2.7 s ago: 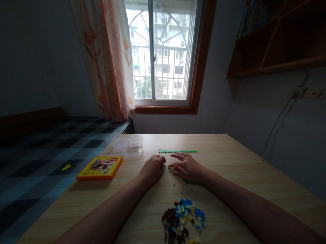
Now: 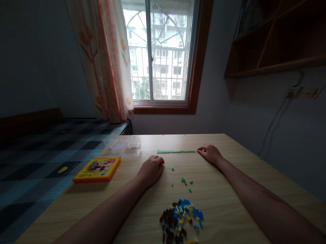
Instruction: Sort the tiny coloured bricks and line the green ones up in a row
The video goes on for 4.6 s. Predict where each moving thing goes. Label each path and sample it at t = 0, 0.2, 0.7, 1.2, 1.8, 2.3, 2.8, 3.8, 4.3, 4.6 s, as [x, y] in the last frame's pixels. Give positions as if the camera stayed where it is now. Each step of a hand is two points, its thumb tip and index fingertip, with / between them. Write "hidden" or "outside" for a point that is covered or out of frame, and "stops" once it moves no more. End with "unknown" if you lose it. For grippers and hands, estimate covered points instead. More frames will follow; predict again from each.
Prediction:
tiny green brick: [173, 169] [173, 169] [173, 169] [173, 169] [173, 169] [176, 166] [179, 163] [199, 150] stops
right hand: [198, 151]/[198, 152] [198, 151]/[197, 152] [197, 151]/[197, 152] [197, 150]/[196, 151] [175, 170]/[172, 169] [177, 166]/[177, 168] [184, 160]/[182, 161] [200, 150]/[200, 151] stops

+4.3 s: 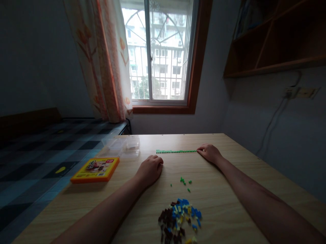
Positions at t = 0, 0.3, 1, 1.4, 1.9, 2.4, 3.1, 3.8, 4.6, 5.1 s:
tiny green brick: hidden hidden hidden hidden hidden hidden hidden [185, 177] [178, 171] [178, 171]
left hand: [160, 165]/[163, 166] [160, 165]/[163, 166] [160, 165]/[163, 166] [169, 177]/[170, 176] [170, 187]/[173, 183] [172, 188]/[174, 185] [172, 175]/[175, 174] [172, 177]/[175, 178] [171, 175]/[174, 174] [170, 175]/[172, 176]
right hand: [198, 150]/[197, 152] [198, 150]/[197, 152] [198, 150]/[197, 148] [191, 155]/[192, 157] [184, 177]/[183, 175] [183, 178]/[184, 176] [179, 178]/[187, 177] [187, 181]/[187, 178] [179, 171]/[181, 171] [188, 181]/[187, 176]

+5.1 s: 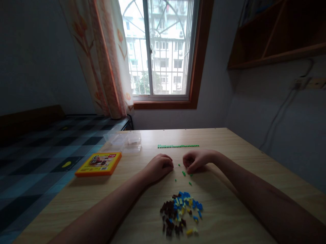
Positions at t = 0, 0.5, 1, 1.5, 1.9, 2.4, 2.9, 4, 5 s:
left hand: [171, 169]/[173, 170] [171, 168]/[173, 169] [168, 167]/[172, 168] [170, 168]/[177, 168] [176, 173]/[184, 173] [176, 171]/[185, 170] [176, 172]/[184, 173] [168, 164]/[171, 165] [175, 171]/[177, 172]

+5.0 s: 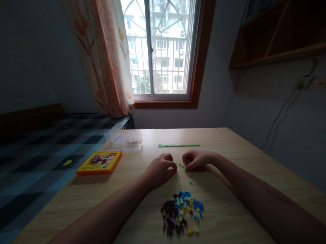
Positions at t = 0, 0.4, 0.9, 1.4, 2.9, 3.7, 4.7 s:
tiny green brick: [180, 165] [180, 165] [180, 165] [179, 165] [201, 144] stops
tiny green brick: [176, 164] [176, 164] [176, 164] [176, 164] [176, 164] [176, 164] [187, 157]
left hand: [175, 170]/[177, 171] [176, 170]/[178, 172] [171, 160]/[173, 163] [167, 161]/[169, 162] [167, 161]/[170, 163] [167, 161]/[169, 163] [163, 161]/[169, 162]
right hand: [187, 171]/[188, 167] [185, 172]/[188, 168] [183, 163]/[185, 163] [183, 164]/[180, 164] [203, 145]/[201, 145] [203, 145]/[200, 145] [190, 157]/[187, 158]

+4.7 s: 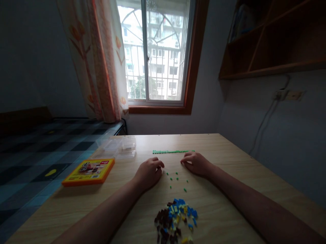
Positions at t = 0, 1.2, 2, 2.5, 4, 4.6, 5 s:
tiny green brick: [177, 174] [177, 174] [177, 174] [177, 174] [197, 150] stops
tiny green brick: [181, 163] [196, 150] stops
left hand: [158, 169]/[164, 169] [159, 169]/[163, 169] [159, 169]/[164, 170] [160, 173]/[168, 174] stops
right hand: [184, 163]/[181, 165] [197, 150]/[195, 152] [197, 151]/[195, 151] [180, 168]/[178, 170] [199, 150]/[197, 151] stops

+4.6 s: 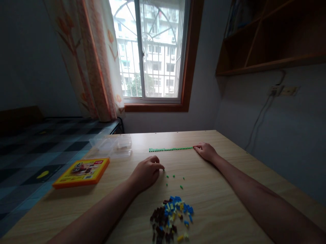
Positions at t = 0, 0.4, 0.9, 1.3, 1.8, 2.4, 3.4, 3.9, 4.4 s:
tiny green brick: [164, 171] [165, 171] [164, 170] [164, 171] [180, 159] [195, 148] stops
tiny green brick: [167, 177] [167, 177] [167, 177] [167, 177] [167, 177] [167, 177] [167, 177] [167, 177] [172, 172]
left hand: [156, 171]/[165, 171] [157, 171]/[165, 171] [154, 167]/[161, 167] [153, 166]/[159, 165] [153, 166]/[159, 166] [153, 166]/[159, 166] [153, 166]/[159, 166] [156, 170]/[161, 171] [156, 170]/[161, 170]
right hand: [195, 147]/[193, 148] [195, 147]/[193, 148] [188, 148]/[184, 147] [169, 173]/[164, 174] [181, 160]/[183, 165] [196, 147]/[196, 151] [196, 147]/[196, 150] [180, 161]/[176, 162] [176, 171]/[173, 175]

